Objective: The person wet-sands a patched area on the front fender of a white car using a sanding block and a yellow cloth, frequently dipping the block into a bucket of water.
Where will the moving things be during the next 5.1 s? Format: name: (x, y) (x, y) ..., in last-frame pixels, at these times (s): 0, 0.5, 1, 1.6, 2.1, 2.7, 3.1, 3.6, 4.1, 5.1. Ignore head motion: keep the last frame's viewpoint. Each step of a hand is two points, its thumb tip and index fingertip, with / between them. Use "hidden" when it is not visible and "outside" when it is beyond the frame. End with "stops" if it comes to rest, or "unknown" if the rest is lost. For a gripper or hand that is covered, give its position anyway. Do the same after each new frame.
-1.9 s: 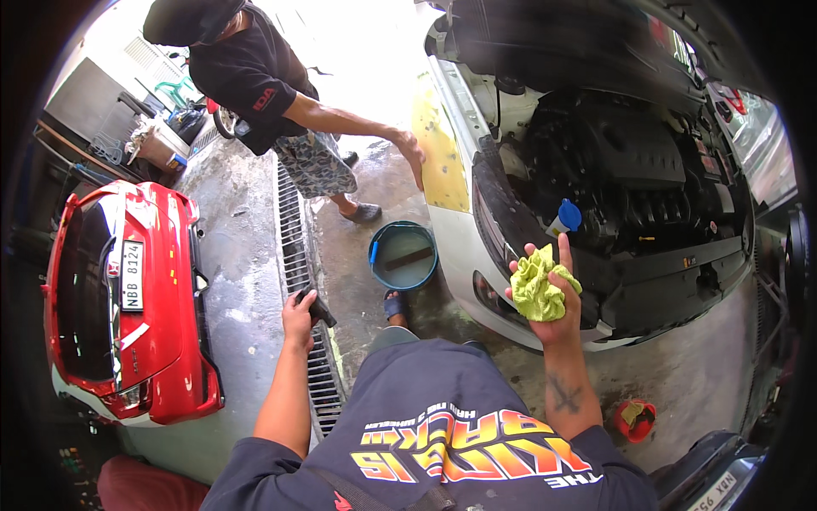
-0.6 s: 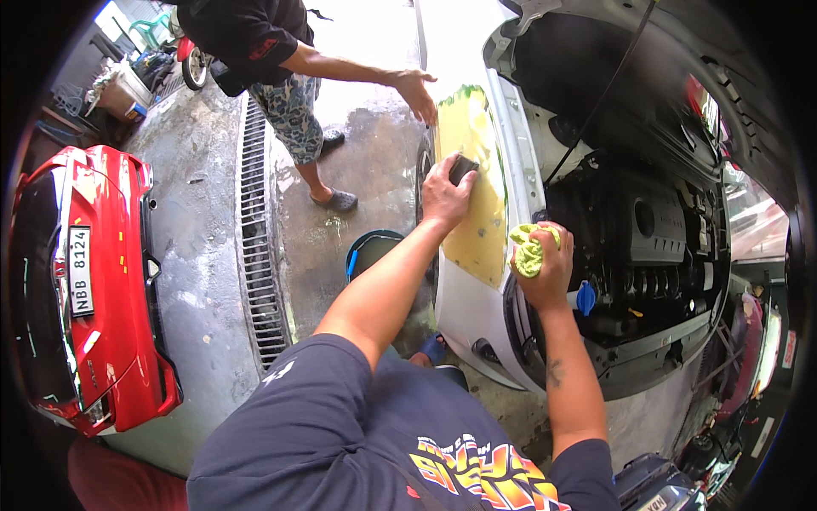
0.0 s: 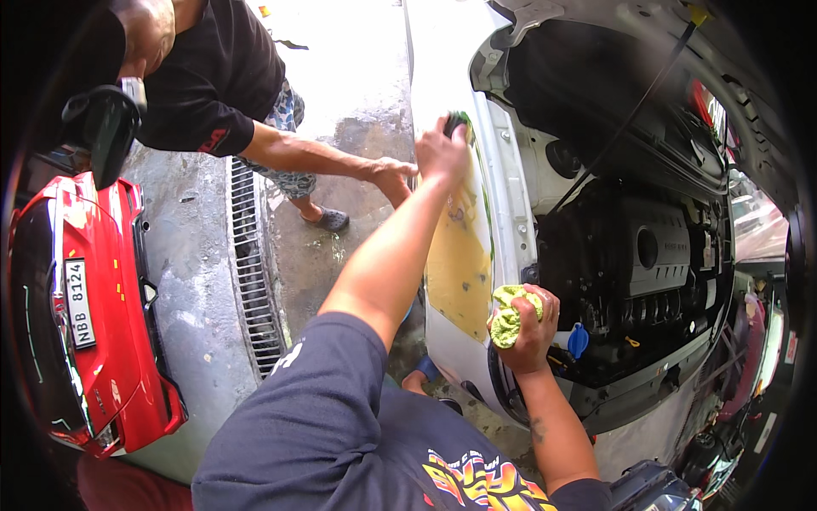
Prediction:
small black sanding block: (454, 124) (457, 182) (445, 113) (370, 266) (249, 366) (254, 339) (249, 338) (253, 327) (260, 398) (200, 375)
yellow cloth: (511, 314) (516, 316) (512, 315) (517, 307) (444, 283) (435, 247) (460, 315) (421, 345) (439, 379) (432, 439)
left hand: (465, 137)/(447, 126) (463, 170)/(449, 159) (460, 125)/(448, 118) (379, 273)/(364, 241) (259, 364)/(239, 359) (264, 341)/(241, 328) (260, 342)/(237, 326) (263, 331)/(240, 312) (267, 403)/(252, 392) (205, 378)/(189, 370)
right hand: (500, 311)/(516, 302) (506, 314)/(521, 302) (504, 313)/(518, 303) (506, 303)/(519, 292) (437, 291)/(480, 232) (427, 251)/(472, 197) (451, 320)/(508, 275) (421, 349)/(443, 299) (440, 386)/(445, 368) (450, 428)/(455, 435)

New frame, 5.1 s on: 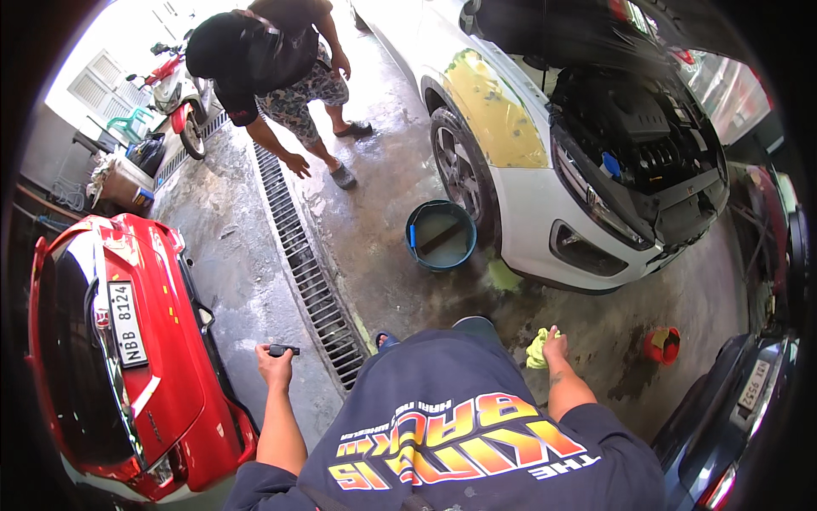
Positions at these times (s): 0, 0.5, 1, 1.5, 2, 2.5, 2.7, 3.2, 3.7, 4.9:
small black sanding block: (282, 350) (284, 398) (295, 387) (275, 352) (379, 254) (421, 251) (424, 247) hidden hidden hidden
yellow cloth: (539, 347) (519, 326) (494, 281) (447, 239) (449, 237) (464, 221) (466, 221) (448, 203) (460, 163) (409, 325)
left hand: (288, 351)/(268, 348) (277, 395)/(260, 395) (273, 385)/(275, 391) (264, 343)/(259, 349) (369, 234)/(362, 224) (418, 223)/(412, 212) (426, 218)/(419, 209) (440, 185)/(439, 212) (455, 171)/(450, 175) (351, 350)/(338, 357)
right hand: (551, 323)/(558, 336) (524, 312)/(538, 314) (526, 264)/(510, 272) (459, 217)/(464, 224) (459, 222)/(456, 227) (474, 219)/(474, 216) (476, 219)/(479, 216) (457, 184)/(456, 188) (448, 201)/(480, 171) (425, 289)/(425, 283)

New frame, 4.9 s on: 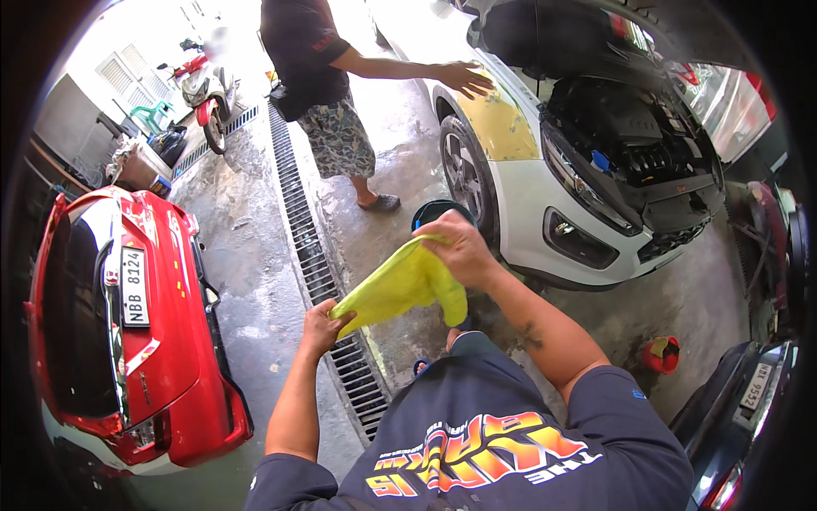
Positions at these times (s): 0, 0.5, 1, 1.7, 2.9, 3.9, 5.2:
yellow cloth: (408, 282) (375, 291) (331, 342) (389, 278) (458, 270) (466, 165) (459, 191)
left hand: (353, 312)/(339, 319) (317, 274)/(318, 273) (338, 333)/(365, 327) (350, 265)/(355, 243) (465, 287)/(473, 246) (412, 131)/(431, 141) (477, 216)/(487, 215)
right hand: (424, 237)/(425, 235) (412, 258)/(420, 231) (316, 360)/(322, 340) (380, 274)/(378, 256) (464, 214)/(468, 217) (491, 140)/(487, 141) (450, 170)/(449, 172)

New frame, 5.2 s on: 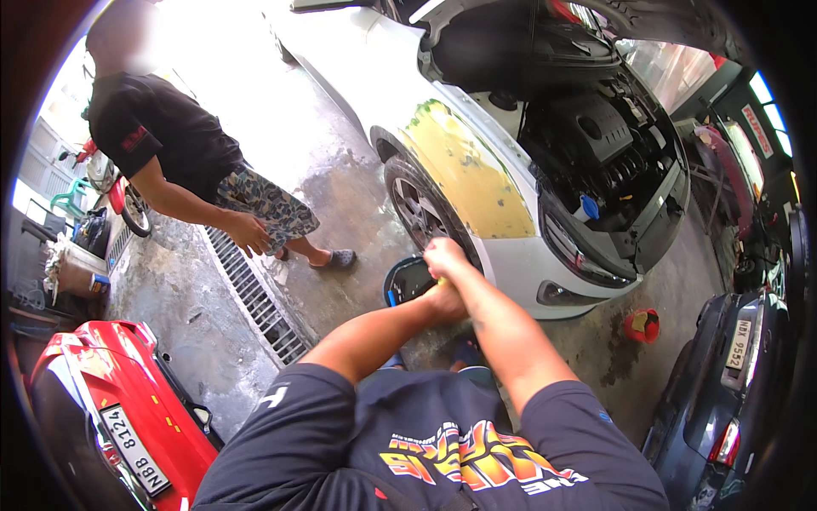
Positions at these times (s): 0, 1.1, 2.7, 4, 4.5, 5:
yellow cloth: (442, 281) (484, 314) (489, 302) (474, 210) (439, 113) (351, 89)
left hand: (469, 309)/(479, 302) (492, 314)/(482, 295) (381, 330)/(379, 321) (512, 207)/(507, 192) (440, 101)/(413, 91) (353, 75)/(360, 74)
right hand: (425, 257)/(423, 256) (495, 277)/(487, 280) (599, 266)/(586, 270) (622, 255)/(615, 244) (588, 231)/(594, 230) (588, 236)/(593, 237)

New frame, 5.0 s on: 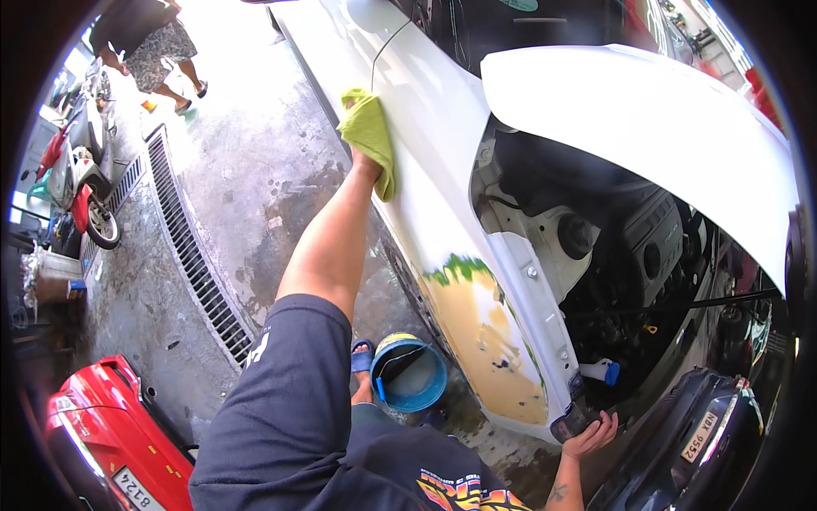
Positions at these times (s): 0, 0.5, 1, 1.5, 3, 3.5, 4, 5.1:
yellow cloth: (369, 138) (473, 314) (372, 182) (448, 303) (557, 439) (507, 316) (454, 197) (479, 365)
left hand: (375, 118)/(387, 111) (487, 311)/(446, 276) (366, 150)/(387, 145) (463, 290)/(432, 261) (575, 435)/(547, 430) (517, 314)/(495, 284) (459, 172)/(429, 147) (486, 366)/(459, 353)

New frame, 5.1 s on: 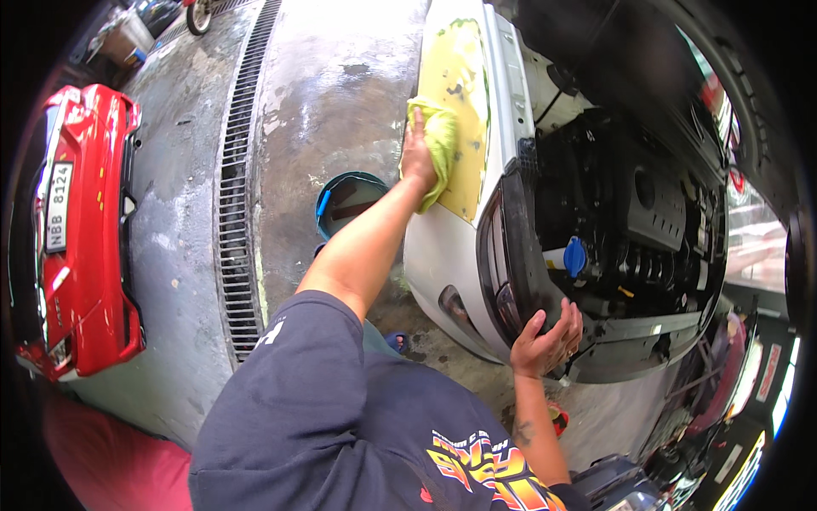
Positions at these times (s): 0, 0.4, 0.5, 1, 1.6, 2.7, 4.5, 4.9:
yellow cloth: (434, 147) (442, 172) (444, 131) (455, 39) (477, 58) (424, 157) (579, 321) (464, 113)
left hand: (440, 149)/(422, 123) (449, 153)/(418, 128) (455, 117)/(424, 90) (472, 30)/(455, 13) (485, 76)/(502, 51) (432, 140)/(428, 127) (226, 275)/(227, 270) (252, 360)/(253, 356)
right hand: (543, 312)/(568, 301) (549, 315)/(579, 310) (562, 302)/(592, 297) (492, 152)/(548, 143) (489, 151)/(542, 142) (487, 130)/(547, 114) (584, 285)/(618, 269) (427, 145)/(437, 117)

